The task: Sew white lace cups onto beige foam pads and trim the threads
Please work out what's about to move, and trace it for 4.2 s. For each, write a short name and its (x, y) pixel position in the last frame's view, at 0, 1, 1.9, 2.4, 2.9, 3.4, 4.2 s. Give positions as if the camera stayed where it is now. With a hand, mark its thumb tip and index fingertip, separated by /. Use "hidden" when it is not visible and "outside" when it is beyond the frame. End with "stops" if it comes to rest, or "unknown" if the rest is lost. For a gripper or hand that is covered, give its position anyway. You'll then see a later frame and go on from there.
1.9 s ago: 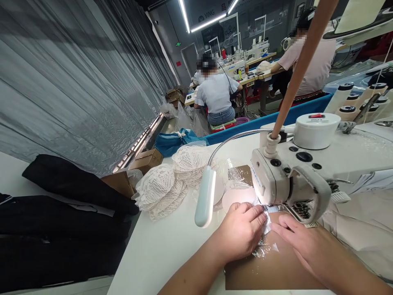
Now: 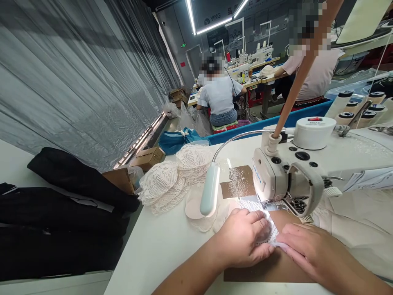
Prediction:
white lace cup with beige foam pad: (255, 220) (245, 202) (251, 232) (258, 260) (257, 277) (256, 290) outside
dark metal thread snips: hidden hidden hidden hidden (303, 255) (275, 252) (269, 252)
left hand: (276, 253)/(271, 228) (251, 218)/(256, 208) (258, 254)/(261, 256) (250, 250)/(239, 210) (257, 249)/(253, 240) (258, 259)/(259, 251) (266, 270)/(251, 268)
right hand: (285, 241)/(281, 247) (275, 227)/(264, 215) unknown

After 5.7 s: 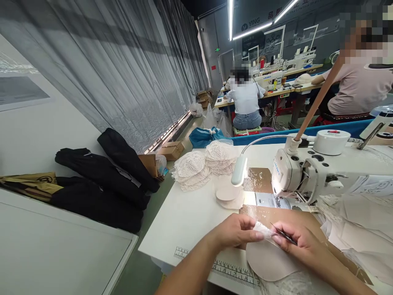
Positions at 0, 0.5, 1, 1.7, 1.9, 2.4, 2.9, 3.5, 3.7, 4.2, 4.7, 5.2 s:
white lace cup with beige foam pad: (272, 257) (273, 243) (270, 233) (273, 237) (273, 238) (266, 232) (268, 231) (263, 223) (262, 222) (269, 227) (279, 245) (278, 252)
dark metal thread snips: (284, 235) (290, 231) (285, 225) (285, 227) (283, 226) (284, 226) (286, 229) (284, 230) (284, 230) (291, 221) (295, 232) (293, 232)
left hand: (263, 237)/(260, 238) (266, 215)/(263, 216) (267, 204)/(269, 203) (277, 223)/(279, 212) (278, 225)/(279, 209) (272, 217)/(279, 206) (277, 224)/(282, 211) (267, 211)/(275, 207) (265, 209)/(274, 204) (265, 220)/(271, 212) (265, 228)/(264, 225) (279, 229)/(279, 232)
right hand: (273, 233)/(276, 244) (278, 226)/(290, 240) (299, 231)/(275, 213) (298, 231)/(275, 213) (298, 231)/(275, 213) (299, 230)/(277, 213) (300, 232)/(278, 215) (301, 234)/(278, 219) (298, 234)/(276, 215) (288, 219)/(276, 211) (282, 230)/(270, 211) (290, 225)/(274, 217)

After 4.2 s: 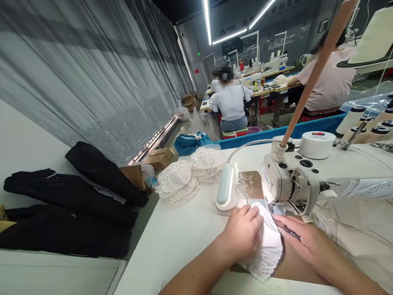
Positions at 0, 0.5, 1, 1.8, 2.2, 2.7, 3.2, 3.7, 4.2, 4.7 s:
white lace cup with beige foam pad: (265, 242) (278, 267) (279, 277) (279, 281) (280, 284) (272, 277) (308, 284) stops
white lace cup with beige foam pad: (230, 199) (230, 199) (230, 199) (230, 199) (230, 199) (242, 215) (248, 242) (253, 253) (257, 271) (256, 274)
dark metal thread snips: (287, 229) (293, 245) (292, 246) (283, 248) (283, 246) (281, 236) (279, 228) (272, 236) (272, 222) hidden
left hand: (261, 233)/(265, 222) (262, 249)/(260, 241) (277, 248)/(277, 249) (279, 253)/(265, 259) (280, 253)/(271, 260) (244, 215)/(241, 201) (247, 228)/(242, 231) (255, 244)/(254, 215) (269, 253)/(266, 246) (265, 246)/(265, 241)
right hand: (284, 228)/(271, 219) (280, 245)/(265, 223) (287, 240)/(269, 228) (276, 248)/(272, 252) (273, 243)/(271, 252) (288, 281)/(272, 279) (271, 238)/(263, 219) (258, 237)/(265, 252) (269, 224)/(265, 229) unknown

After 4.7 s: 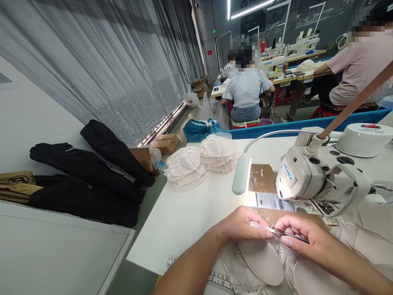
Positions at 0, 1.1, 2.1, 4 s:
white lace cup with beige foam pad: (258, 261) (256, 255) (261, 259) (210, 203)
left hand: (274, 239)/(272, 234) (256, 233)/(256, 224) (279, 241)/(258, 239) (175, 196)/(179, 193)

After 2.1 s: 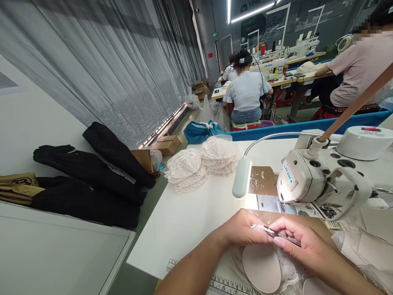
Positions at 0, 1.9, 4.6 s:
white lace cup with beige foam pad: (263, 264) (210, 207) (256, 257)
left hand: (280, 245)/(260, 243) (176, 198)/(179, 196) (241, 262)/(239, 265)
right hand: (274, 236)/(268, 237) (228, 211)/(221, 199) (285, 243)/(273, 222)

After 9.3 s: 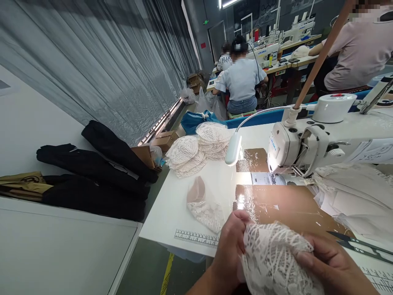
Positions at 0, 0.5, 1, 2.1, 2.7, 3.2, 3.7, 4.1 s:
white lace cup with beige foam pad: (276, 258) (275, 239) (265, 262) (279, 266) (283, 261) (285, 246) (279, 225) (279, 226)
left hand: (240, 225)/(253, 227) (277, 273)/(277, 273) (273, 278)/(268, 259) (273, 247)/(272, 254) (278, 241)/(274, 244) (278, 238)/(278, 234) (281, 250)/(281, 233) (275, 264)/(277, 252)
right hand: (294, 249)/(291, 259) (295, 229)/(295, 241) (271, 257)/(276, 273) (272, 242)/(282, 255) (278, 241)/(285, 250) (287, 217)/(296, 233) (291, 201)/(293, 205) (292, 203)/(293, 206)

